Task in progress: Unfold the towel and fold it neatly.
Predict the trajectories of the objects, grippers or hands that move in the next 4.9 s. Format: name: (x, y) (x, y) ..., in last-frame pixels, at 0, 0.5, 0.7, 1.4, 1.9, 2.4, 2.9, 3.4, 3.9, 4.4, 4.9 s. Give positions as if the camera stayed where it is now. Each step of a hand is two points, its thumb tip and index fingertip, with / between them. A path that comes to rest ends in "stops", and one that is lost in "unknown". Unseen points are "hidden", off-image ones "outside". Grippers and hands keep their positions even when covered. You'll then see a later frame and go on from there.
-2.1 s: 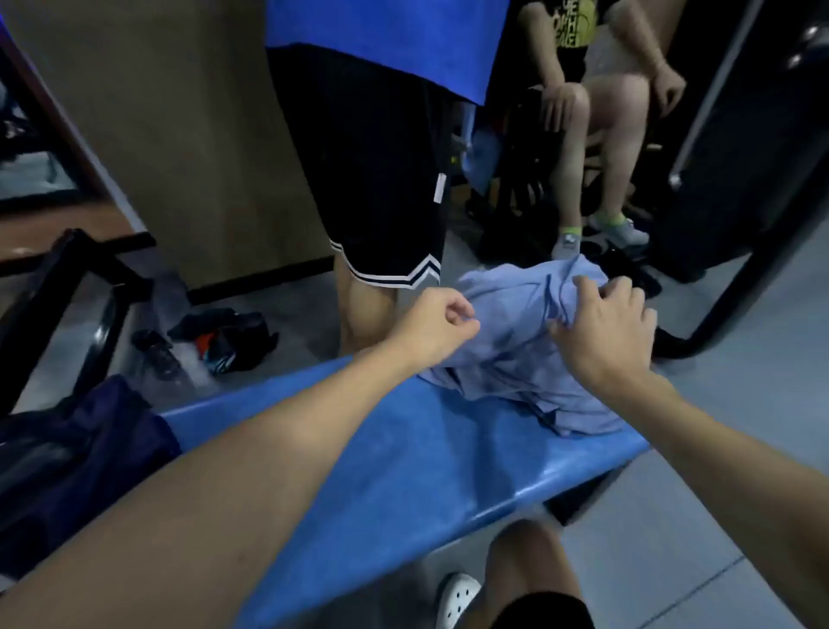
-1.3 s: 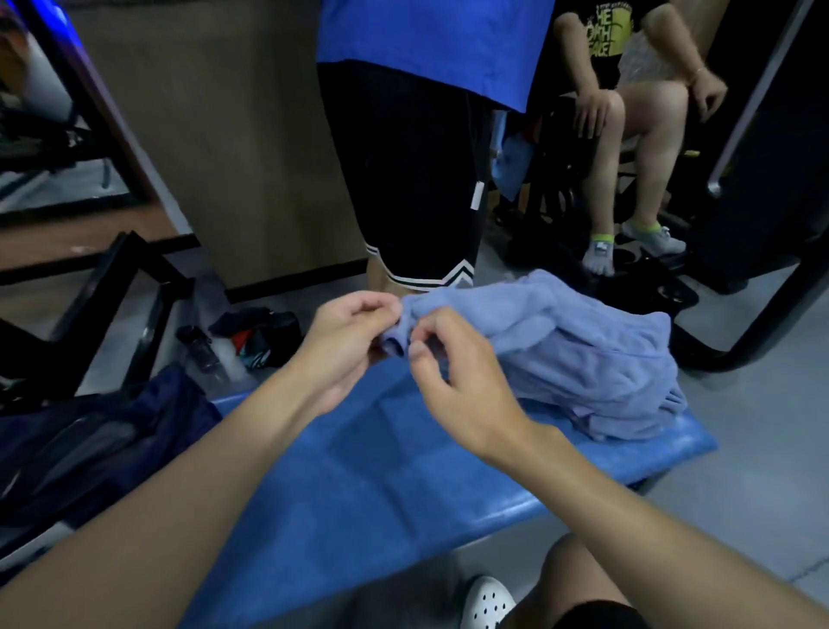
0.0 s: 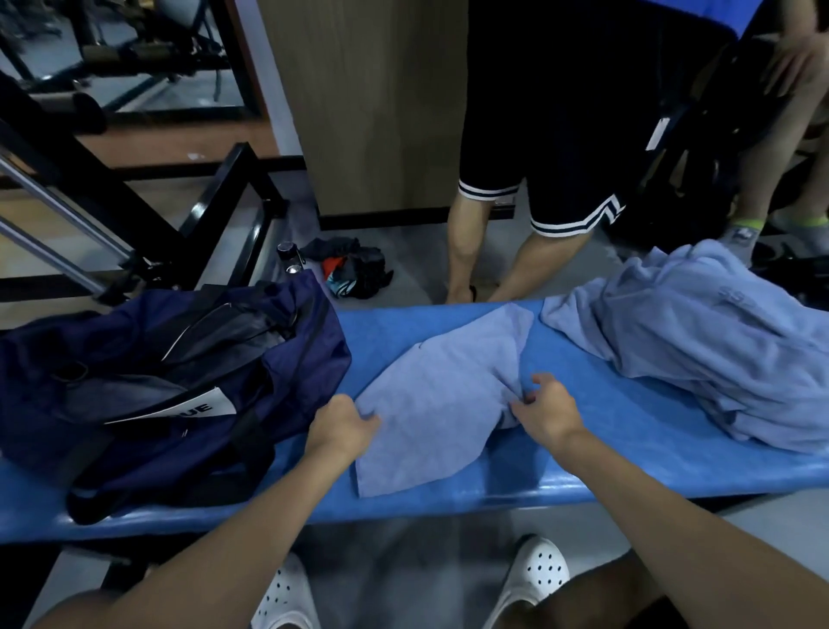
light blue towel: (440, 399) (455, 378) (458, 383) (441, 407) (425, 366) (457, 343) (475, 360) (469, 290) (462, 412) (447, 404) (447, 404)
left hand: (374, 412)/(353, 426) (367, 344)/(360, 348) (352, 323)/(356, 313) (315, 371)/(324, 335) (267, 305)/(269, 291) (286, 260)/(284, 268) (311, 270)/(312, 280) (304, 197)/(306, 198) (352, 434)/(358, 457) (283, 419)/(277, 353) (234, 405)/(232, 342)
right hand: (515, 403)/(521, 394) (556, 329)/(577, 350) (584, 322)/(593, 339) (561, 345)/(550, 317) (574, 300)/(569, 289) (639, 241)/(633, 255) (663, 238)/(656, 251) (672, 199)/(661, 201) (587, 449)/(578, 458) (377, 396)/(379, 354) (264, 363)/(300, 323)

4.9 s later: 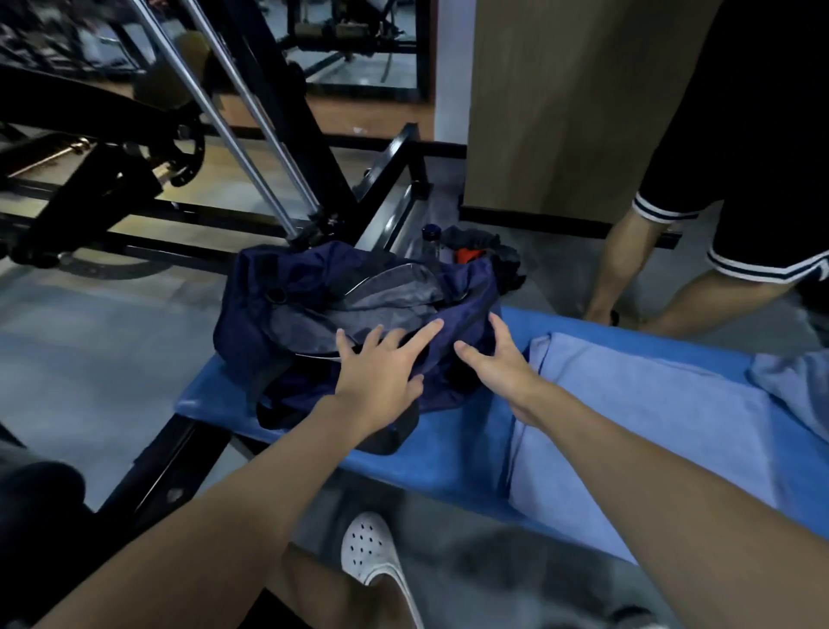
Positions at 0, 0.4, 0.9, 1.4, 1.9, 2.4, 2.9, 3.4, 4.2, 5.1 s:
light blue towel: (654, 428) (654, 428) (654, 428) (656, 459) (654, 455) (667, 452) (654, 450) (688, 429) outside outside
navy duffel bag: (352, 331) (333, 328) (310, 320) stops
left hand: (420, 370)/(436, 311) (402, 366)/(406, 309) (555, 374)/(555, 358) (569, 350)/(560, 331) (560, 350)/(569, 338) (530, 344)/(530, 342) (528, 358)/(530, 349) (564, 314)/(550, 324) (580, 262)/(608, 275) (578, 293)/(592, 288)
right hand: (457, 339)/(489, 309) (440, 350)/(466, 312) (704, 408)/(706, 391) (746, 406)/(747, 392) (754, 409)/(748, 417) (733, 384)/(738, 392) (726, 391)/(731, 391) (778, 374)/(779, 367) outside outside

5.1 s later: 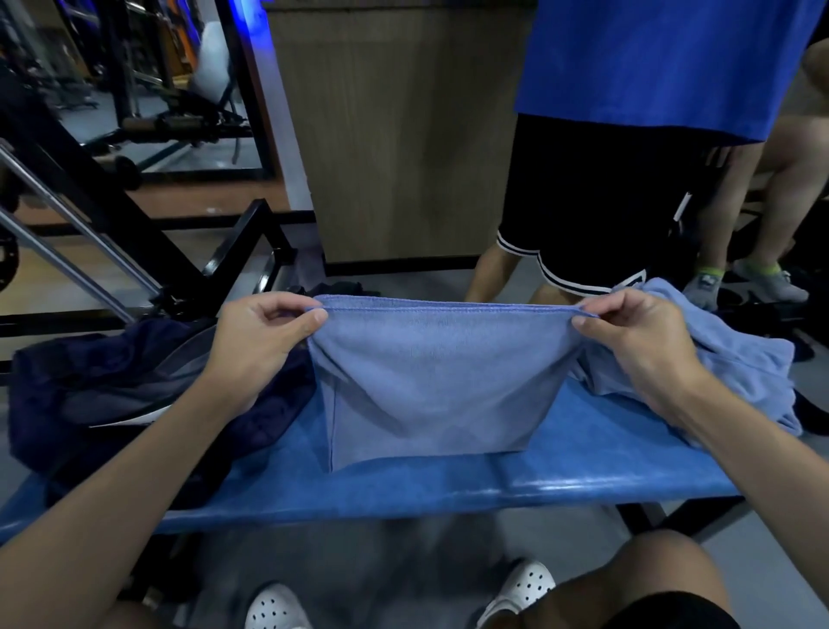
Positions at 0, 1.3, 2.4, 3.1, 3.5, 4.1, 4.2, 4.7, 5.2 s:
light blue towel: (440, 376) (449, 365) (466, 385) (449, 308) (437, 426) (442, 422) stops
left hand: (322, 313)/(322, 307) (318, 289)/(323, 270) (317, 317)/(324, 316) (321, 293)/(326, 278) (325, 464)/(331, 454) (352, 382)/(353, 376) (356, 375)/(356, 368) (357, 380)/(358, 376) (352, 377)/(352, 375)
right hand: (576, 318)/(584, 315) (595, 289)/(598, 275) (608, 279)/(603, 298) (576, 285)/(566, 291) (558, 463)/(559, 473) (534, 385)/(532, 393) (529, 379)/(528, 386) (522, 380)/(525, 390) (518, 374)/(526, 387)

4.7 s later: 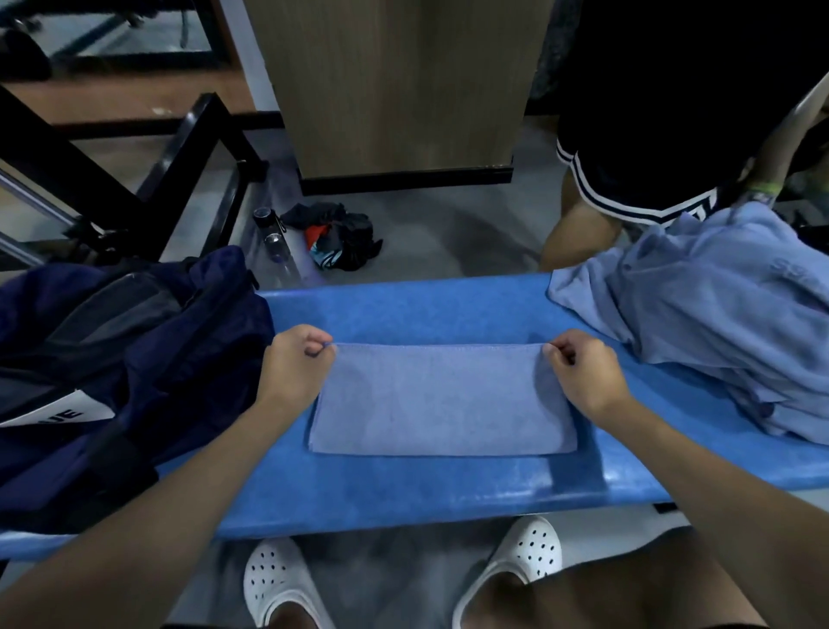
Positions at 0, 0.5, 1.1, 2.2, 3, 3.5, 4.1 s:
light blue towel: (442, 399) (441, 394) (437, 394) (433, 404) (424, 400) stops
left hand: (330, 348)/(330, 343) (324, 343)/(323, 338) (393, 402)/(394, 353) (376, 352)/(369, 351) (381, 376)/(385, 353) (366, 403)/(365, 355) (389, 408)/(399, 362)
right hand: (549, 345)/(552, 357) (543, 336)/(554, 353) (482, 398)/(480, 353) (510, 348)/(509, 350) (473, 363)/(478, 332) (467, 390)/(459, 348) (476, 407)/(495, 402)

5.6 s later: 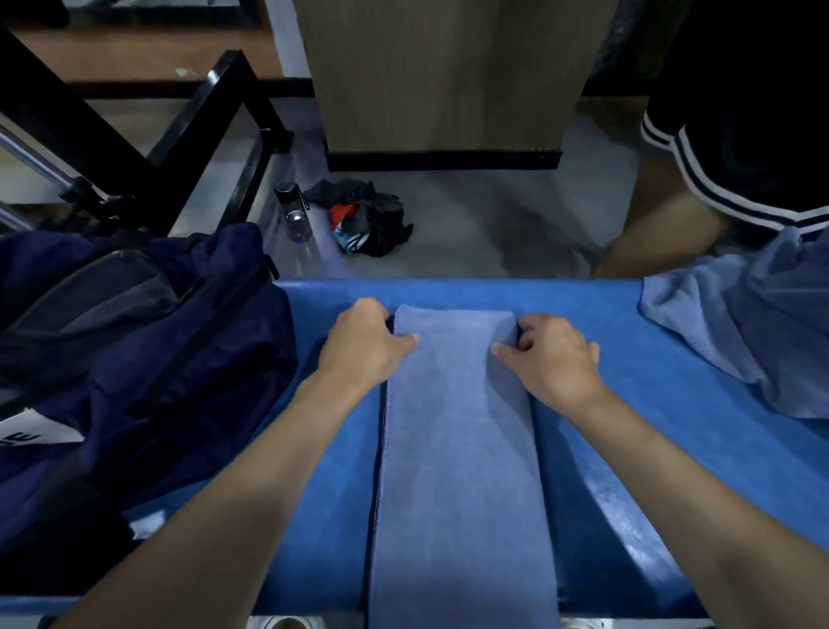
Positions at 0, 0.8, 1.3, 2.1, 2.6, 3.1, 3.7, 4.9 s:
light blue towel: (460, 467) (474, 448) (474, 465) (471, 464) (475, 444) (471, 454) (468, 445) (466, 445)
left hand: (407, 341)/(386, 346) (408, 321)/(406, 303) (398, 374)/(410, 361) (417, 375)/(408, 334) (422, 368)/(404, 323) (431, 387)/(413, 380) (425, 397)/(421, 353) (443, 470)/(457, 394)
right hand: (497, 340)/(523, 351) (498, 329)/(504, 309) (522, 374)/(505, 365) (499, 375)/(510, 346) (501, 366)/(504, 327) (499, 378)/(517, 375) (501, 404)/(492, 350) (489, 475)/(490, 407)

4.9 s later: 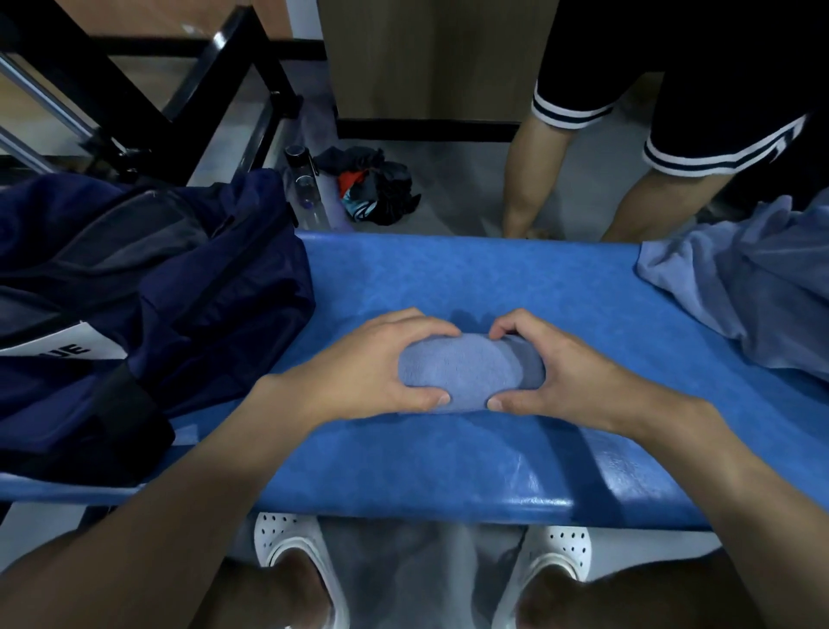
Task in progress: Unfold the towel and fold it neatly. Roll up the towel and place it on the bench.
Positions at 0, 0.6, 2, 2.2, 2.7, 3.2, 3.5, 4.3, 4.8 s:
light blue towel: (469, 371) (380, 255) (408, 251) stops
light blue towel: (784, 279) (784, 279) (784, 279) (784, 279) outside outside (762, 309) (523, 388) (545, 349)
left hand: (447, 396)/(462, 332) (377, 279)/(381, 252) (629, 237)/(627, 236) (777, 264)/(767, 255) outside outside (739, 214)/(709, 229) (447, 332)/(434, 346) (445, 249)/(423, 280)
right hand: (487, 403)/(491, 344) (395, 289)/(426, 258) (771, 279)/(775, 292) outside outside outside outside (571, 418)/(605, 423) (721, 306)/(741, 328)

